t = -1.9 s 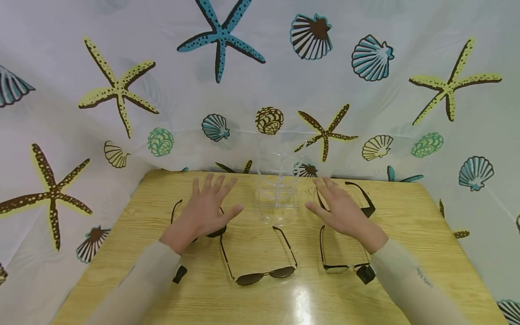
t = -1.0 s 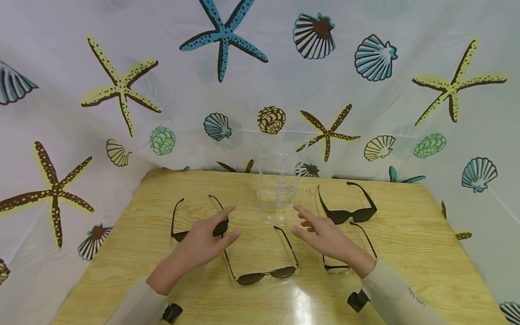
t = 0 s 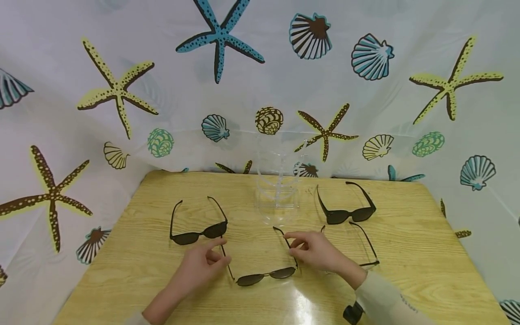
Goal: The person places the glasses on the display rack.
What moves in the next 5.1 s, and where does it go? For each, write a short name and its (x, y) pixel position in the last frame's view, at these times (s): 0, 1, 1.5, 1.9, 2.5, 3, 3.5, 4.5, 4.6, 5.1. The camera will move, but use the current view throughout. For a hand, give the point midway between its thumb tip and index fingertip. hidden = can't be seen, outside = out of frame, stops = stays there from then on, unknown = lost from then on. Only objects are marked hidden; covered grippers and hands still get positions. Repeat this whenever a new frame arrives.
metal-framed aviator sunglasses: (266, 274) (266, 274) (267, 275) (268, 269) (272, 257) (274, 246) (277, 236) (280, 223) (279, 222) (280, 216)
left hand: (219, 239) (223, 253) (224, 252) (226, 245) (231, 230) (234, 220) (237, 211) (241, 200) (240, 199) (242, 195)
right hand: (270, 235) (269, 241) (270, 240) (273, 236) (278, 228) (281, 221) (283, 215) (285, 203) (285, 203) (287, 198)

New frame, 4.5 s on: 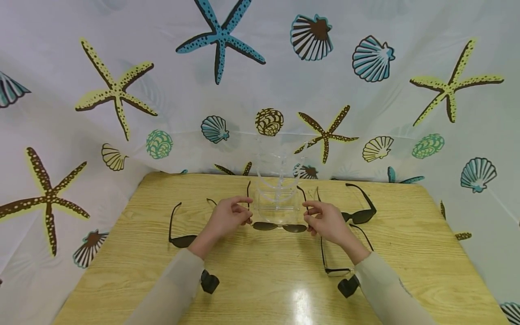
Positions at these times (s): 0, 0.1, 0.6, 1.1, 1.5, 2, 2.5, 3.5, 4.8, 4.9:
metal-framed aviator sunglasses: (280, 226) (280, 225) (281, 218) (281, 212) (280, 210) (279, 207) stops
left hand: (241, 202) (240, 201) (242, 197) (243, 193) (241, 190) stops
right hand: (286, 205) (285, 204) (287, 200) (286, 194) (286, 192) (284, 190) stops

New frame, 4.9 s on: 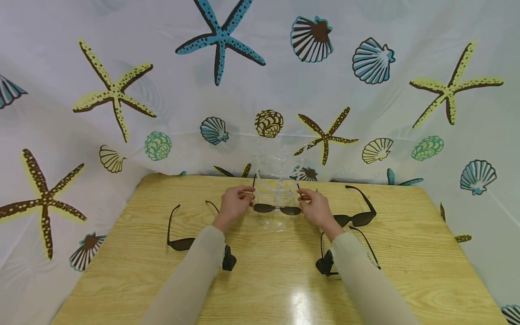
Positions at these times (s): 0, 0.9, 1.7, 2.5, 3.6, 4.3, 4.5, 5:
left hand: (241, 189) (241, 189) (234, 190) (191, 197) (161, 217) (165, 223) (166, 225) (168, 227)
right hand: (281, 193) (281, 190) (281, 189) (258, 193) (223, 207) (217, 213) stops

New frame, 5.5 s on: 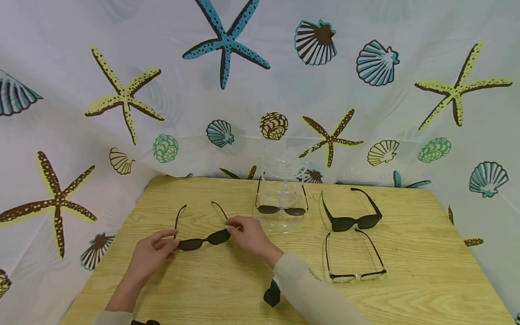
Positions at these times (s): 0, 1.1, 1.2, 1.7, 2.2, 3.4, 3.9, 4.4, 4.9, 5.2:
black oval sunglasses: (204, 239) (211, 234) (213, 234) (223, 232) (231, 231) (258, 232) (268, 231) (276, 223) (281, 213) (282, 210)
left hand: (175, 228) (180, 219) (181, 217) (189, 215) (197, 213) (220, 212) (229, 211) (238, 204) (243, 197) (244, 193)
right hand: (217, 218) (225, 215) (227, 215) (237, 214) (245, 213) (271, 217) (279, 217) (286, 210) (290, 201) (290, 197)

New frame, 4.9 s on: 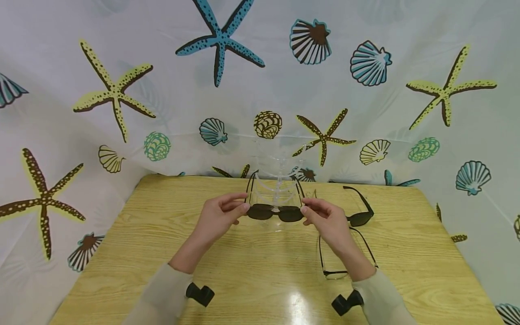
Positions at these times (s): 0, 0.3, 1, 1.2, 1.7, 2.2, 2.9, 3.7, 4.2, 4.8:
black oval sunglasses: (275, 212) (276, 208) (277, 201) (278, 199) (278, 196) stops
left hand: (237, 196) (238, 192) (240, 186) stops
right hand: (284, 200) (285, 195) (284, 188) (285, 187) (284, 184) (283, 183) (283, 182) (283, 182) (283, 182) (287, 184)

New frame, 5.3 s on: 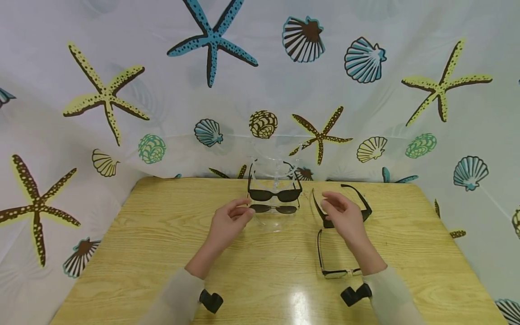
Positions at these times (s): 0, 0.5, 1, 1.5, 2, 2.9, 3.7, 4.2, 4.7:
clear-lens half-rim eyeglasses: (349, 272) (349, 272) (349, 272) (349, 272) (349, 272) (350, 270) (347, 269) (340, 263) (332, 253)
left hand: (240, 201) (266, 222) (288, 237) (299, 248) (303, 253) (309, 260) (305, 257) (295, 249) (287, 239)
right hand: (302, 193) (320, 206) (344, 221) (353, 235) (351, 245) (347, 249) (346, 245) (338, 239) (332, 231)

